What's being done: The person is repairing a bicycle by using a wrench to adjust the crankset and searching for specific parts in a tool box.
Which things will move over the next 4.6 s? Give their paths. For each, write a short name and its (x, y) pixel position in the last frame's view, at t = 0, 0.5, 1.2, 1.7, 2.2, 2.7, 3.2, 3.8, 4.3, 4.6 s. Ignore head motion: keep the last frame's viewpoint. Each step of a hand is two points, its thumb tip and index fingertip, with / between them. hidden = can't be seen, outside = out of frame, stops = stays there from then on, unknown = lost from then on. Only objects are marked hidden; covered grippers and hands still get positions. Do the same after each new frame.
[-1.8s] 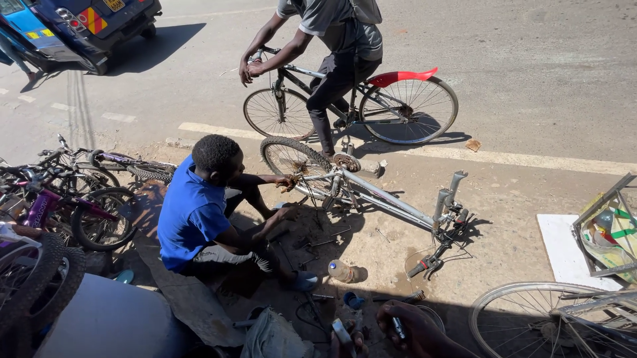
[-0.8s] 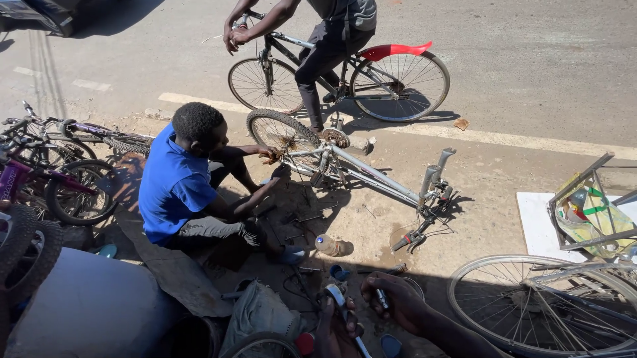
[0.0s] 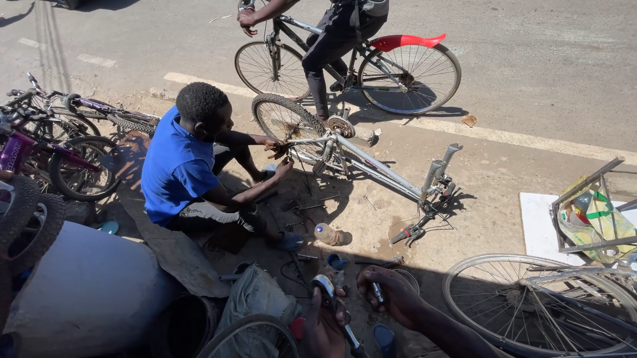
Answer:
ratchet wrench with grey handle: (344, 326) (343, 328) (332, 330) (312, 335) outside outside outside outside outside outside
short steel socket: (378, 292) (379, 293) (379, 298) (381, 297) hidden hidden hidden hidden outside outside
left hand: (316, 291)/(331, 276) (317, 292)/(330, 286) (300, 296)/(312, 282) (263, 309)/(277, 282) outside/(254, 310) outside outside outside outside outside
right hand: (365, 274)/(362, 285) (366, 275)/(363, 287) (366, 279)/(363, 291) (370, 283)/(366, 292) outside outside outside outside outside outside

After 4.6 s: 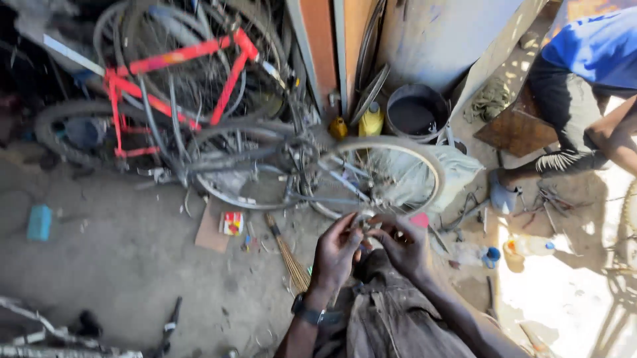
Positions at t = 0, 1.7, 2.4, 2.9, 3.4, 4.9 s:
ratchet wrench with grey handle: (362, 225) hidden hidden (284, 213) (174, 333) outside
short steel socket: (396, 235) hidden hidden hidden (227, 245) hidden

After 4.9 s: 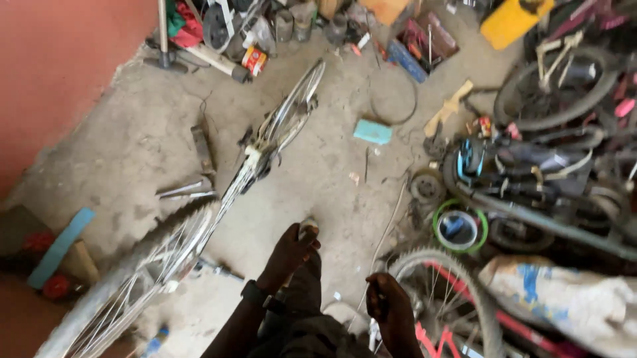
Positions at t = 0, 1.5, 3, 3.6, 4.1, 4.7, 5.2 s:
ratchet wrench with grey handle: (305, 242) outside outside outside outside outside outside
left hand: (316, 229)/(315, 235) outside outside outside outside outside outside
right hand: (380, 278)/(368, 282) outside outside outside outside outside outside

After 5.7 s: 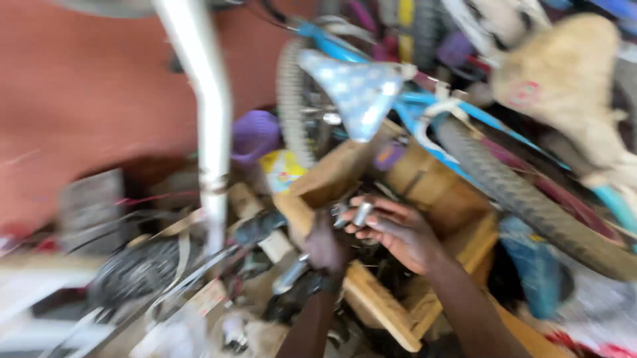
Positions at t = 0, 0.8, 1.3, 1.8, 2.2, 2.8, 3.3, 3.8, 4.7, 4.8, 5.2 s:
ratchet wrench with grey handle: (307, 259) outside outside outside outside outside (259, 348) (265, 343) outside outside outside
short steel socket: hidden (274, 314) (286, 319) (293, 314) (317, 316) hidden hidden hidden (317, 321) (312, 313) (368, 243)
long steel socket: (362, 214) (298, 295) (298, 305) (299, 290) (297, 283) (290, 300) (282, 307) (282, 310) (261, 312) (256, 310) (274, 312)
left hand: (339, 226)/(337, 207) (262, 320)/(269, 310) (272, 324)/(280, 314) (282, 325)/(284, 316) (289, 343)/(285, 334) (279, 328)/(277, 326) (263, 329)/(266, 314) (272, 326)/(266, 311) (265, 327)/(269, 304) (271, 324)/(266, 305) (273, 315)/(276, 314)
right hand: (370, 220)/(357, 198) (311, 300)/(292, 282) (293, 325)/(293, 295) (300, 283)/(296, 282) (301, 283)/(298, 276) (289, 302)/(289, 295) (283, 319)/(284, 298) (282, 321)/(283, 304) (293, 297)/(288, 290) (301, 303)/(286, 293) (365, 230)/(363, 213)

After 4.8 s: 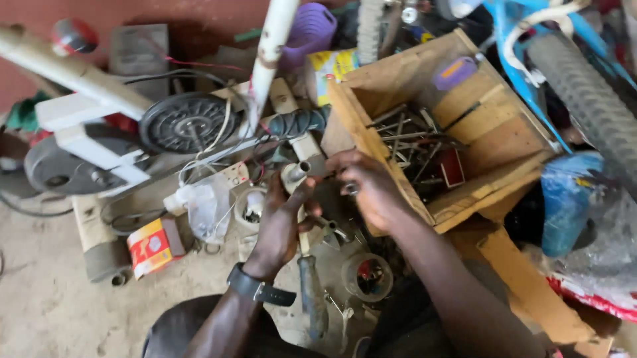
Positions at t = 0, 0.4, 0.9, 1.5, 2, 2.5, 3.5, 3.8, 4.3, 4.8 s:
ratchet wrench with grey handle: (304, 244) (320, 244) (285, 224) (324, 192) (197, 305) hidden outside hidden hidden hidden
short steel socket: (349, 189) (420, 140) hidden hidden hidden hidden hidden hidden hidden hidden
long steel socket: (301, 170) (319, 172) (231, 163) (294, 162) (139, 266) hidden outside hidden hidden hidden
left hand: (314, 183)/(308, 171) (320, 172)/(319, 177) (230, 168)/(254, 147) (305, 212)/(282, 194) unknown
right hand: (341, 178)/(329, 166) (421, 127)/(425, 107) (286, 242)/(297, 262) (343, 274)/(342, 273) unknown

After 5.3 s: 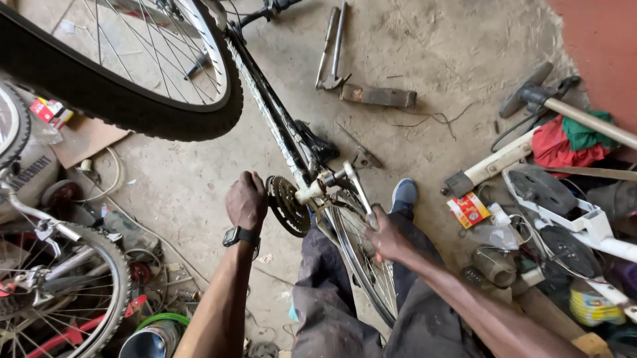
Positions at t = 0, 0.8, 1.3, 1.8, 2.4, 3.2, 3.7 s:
ratchet wrench with grey handle: (368, 211) (362, 256) (373, 254) (383, 267) (374, 206) (368, 202) (368, 206)
left hand: (257, 174)/(255, 190) (335, 204)/(345, 191) (347, 211)/(358, 201) (311, 205)/(312, 193) (249, 172)/(259, 174) (243, 175)/(260, 188) (241, 174)/(260, 186)
right hand: (363, 230)/(363, 220) (359, 229)/(351, 234) (355, 229)/(360, 245) (364, 239)/(366, 235) (367, 200)/(367, 191) (360, 198)/(365, 213) (361, 212)/(362, 188)

